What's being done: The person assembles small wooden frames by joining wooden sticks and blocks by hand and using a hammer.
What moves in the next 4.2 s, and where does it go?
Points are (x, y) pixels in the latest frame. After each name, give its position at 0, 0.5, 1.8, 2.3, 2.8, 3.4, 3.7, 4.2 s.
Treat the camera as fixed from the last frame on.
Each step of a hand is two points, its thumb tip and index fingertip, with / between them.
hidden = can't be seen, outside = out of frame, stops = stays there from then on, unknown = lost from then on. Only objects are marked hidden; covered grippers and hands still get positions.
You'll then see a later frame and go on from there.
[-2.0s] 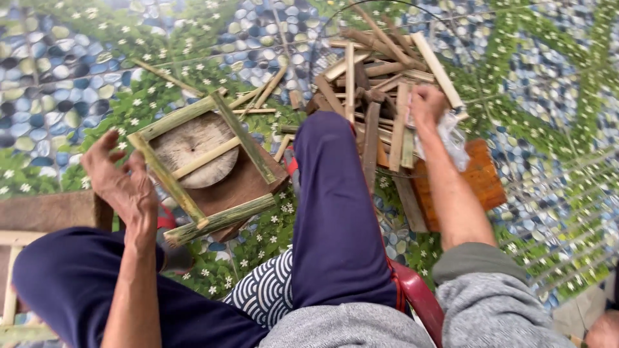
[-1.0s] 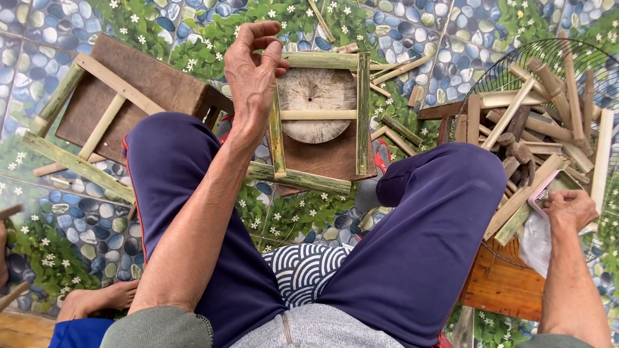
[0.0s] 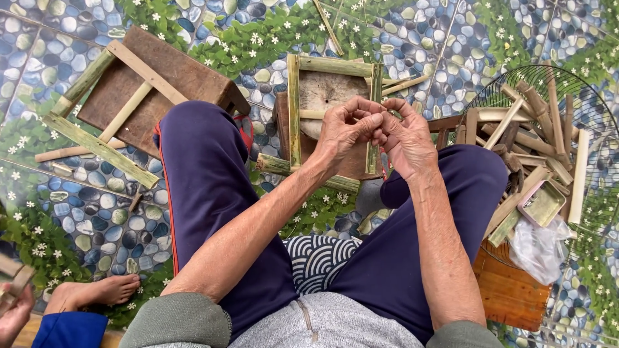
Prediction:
green bamboo frame with pale crossbar: (332, 112) (332, 112) (337, 124) (336, 121) (334, 117) (337, 121) stops
small metal nails: (381, 112) (333, 88) hidden hidden hidden hidden hidden hidden
left hand: (387, 116)/(386, 110) (334, 88)/(331, 88) (324, 128)/(323, 124) (303, 136)/(304, 134) (307, 151)/(307, 150) (304, 149)/(303, 148) (305, 143)/(302, 141) (304, 136)/(301, 134)
right hand: (384, 116)/(386, 107) (382, 112)/(387, 104) (323, 185)/(329, 166) (374, 146)/(392, 137) (359, 154)/(385, 139) (366, 140)/(383, 127) stops

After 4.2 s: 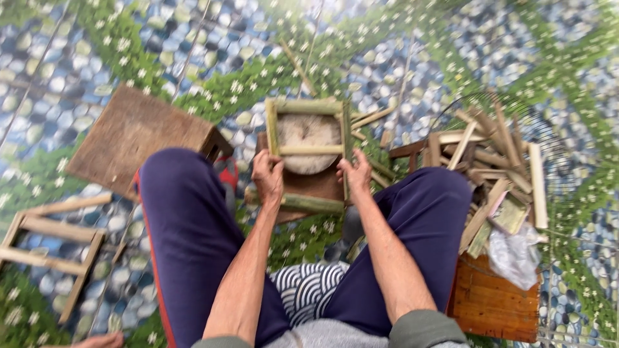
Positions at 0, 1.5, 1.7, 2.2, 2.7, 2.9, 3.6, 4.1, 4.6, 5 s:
left hand: (283, 161)/(280, 159) (276, 166)/(276, 162) (276, 165)/(276, 162) (275, 164)/(275, 162) (269, 150)/(267, 149) (289, 139)/(287, 138) (330, 148)/(333, 145) (333, 141)/(332, 146) (339, 140)/(339, 144) (341, 135)/(336, 142)
right hand: (342, 161)/(355, 148) (339, 163)/(349, 149) (339, 163)/(349, 149) (339, 162)/(348, 149) (347, 161)/(362, 147) (341, 159)/(347, 144) (329, 142)/(328, 136) (336, 136)/(337, 136) (340, 134)/(341, 138) (343, 133)/(341, 138)

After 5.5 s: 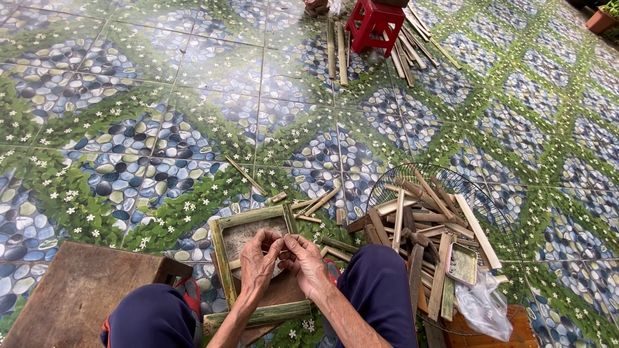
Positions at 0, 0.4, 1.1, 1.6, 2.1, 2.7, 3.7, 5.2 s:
small metal nails: hidden hidden (282, 231) (283, 232) (245, 216) (244, 215) (273, 230) (236, 220)
left hand: (281, 239)/(280, 243) (280, 239)/(281, 240) (284, 232)/(282, 229) (283, 231)/(281, 228) (244, 215)/(242, 218) (243, 216)/(239, 220) (273, 231)/(272, 228) (233, 223)/(235, 224)
right hand: (286, 238)/(284, 241) (286, 239)/(284, 242) (287, 233)/(282, 234) (287, 233)/(282, 235) (314, 216)/(311, 216) (318, 215)/(314, 213) (277, 234)/(278, 226) (294, 252)/(302, 239)

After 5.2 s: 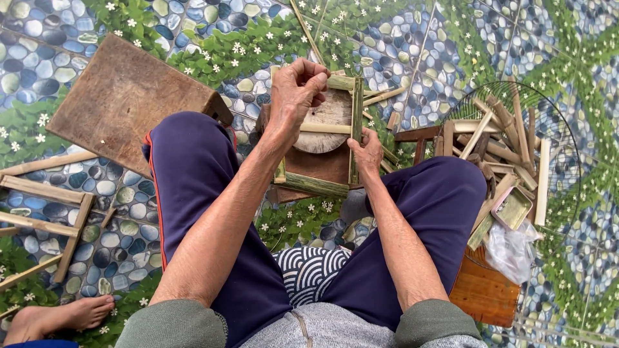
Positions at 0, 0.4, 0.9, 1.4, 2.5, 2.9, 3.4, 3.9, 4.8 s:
left hand: (323, 76)/(326, 78) (321, 74)/(325, 78) (326, 74)/(325, 71) (326, 86)/(324, 88) (326, 78)/(323, 78) (327, 73)/(325, 72) (328, 79)/(326, 83) (332, 86)/(328, 89) (325, 86)/(322, 89)
right hand: (350, 140)/(361, 129) (349, 138)/(361, 129) (345, 134)/(353, 118) (301, 201)/(301, 187) (312, 178)/(320, 145) (313, 182)/(311, 152) (311, 187)/(309, 170) (302, 192)/(301, 176) (299, 194)/(291, 188)

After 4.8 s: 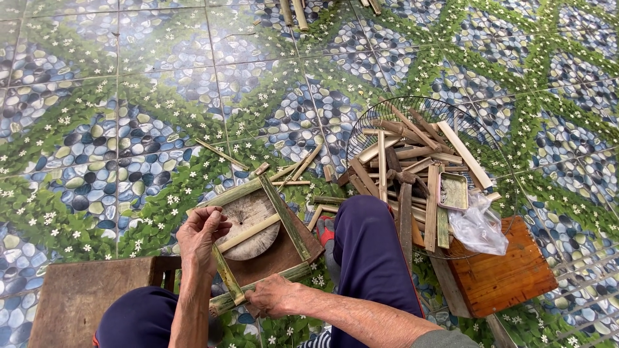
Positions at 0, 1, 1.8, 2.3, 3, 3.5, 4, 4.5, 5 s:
left hand: (218, 211)/(217, 214) (220, 212)/(217, 213) (220, 202)/(218, 203) (201, 207)/(201, 206) (220, 243)/(221, 241) (234, 260)/(234, 257) (234, 259)/(233, 256) (234, 260)/(234, 258) (222, 257)/(219, 259)
right hand: (264, 299)/(256, 297) (262, 314)/(260, 314) (265, 283)/(259, 251) (266, 274)/(265, 258) (284, 226)/(290, 201) (284, 220)/(289, 204) (288, 217)/(290, 205) stops

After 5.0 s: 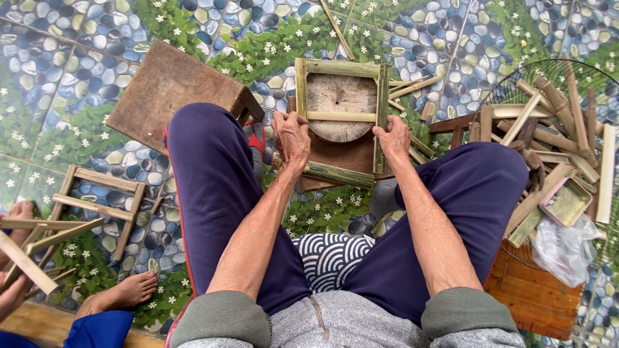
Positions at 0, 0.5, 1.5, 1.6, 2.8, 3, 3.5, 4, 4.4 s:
green bamboo frame with pale crossbar: (340, 116) (342, 115) (339, 118) (343, 118) (350, 107) stops
left hand: (305, 126)/(304, 126) (299, 108)/(298, 106) (300, 113)/(296, 113) (317, 111)/(314, 109) (372, 103)/(368, 109) (366, 101)/(362, 107) stops
right hand: (377, 128)/(385, 118) (381, 114)/(386, 101) (377, 115)/(394, 105) (371, 107)/(381, 93) (378, 94)/(378, 98) (375, 91)/(375, 95) stops

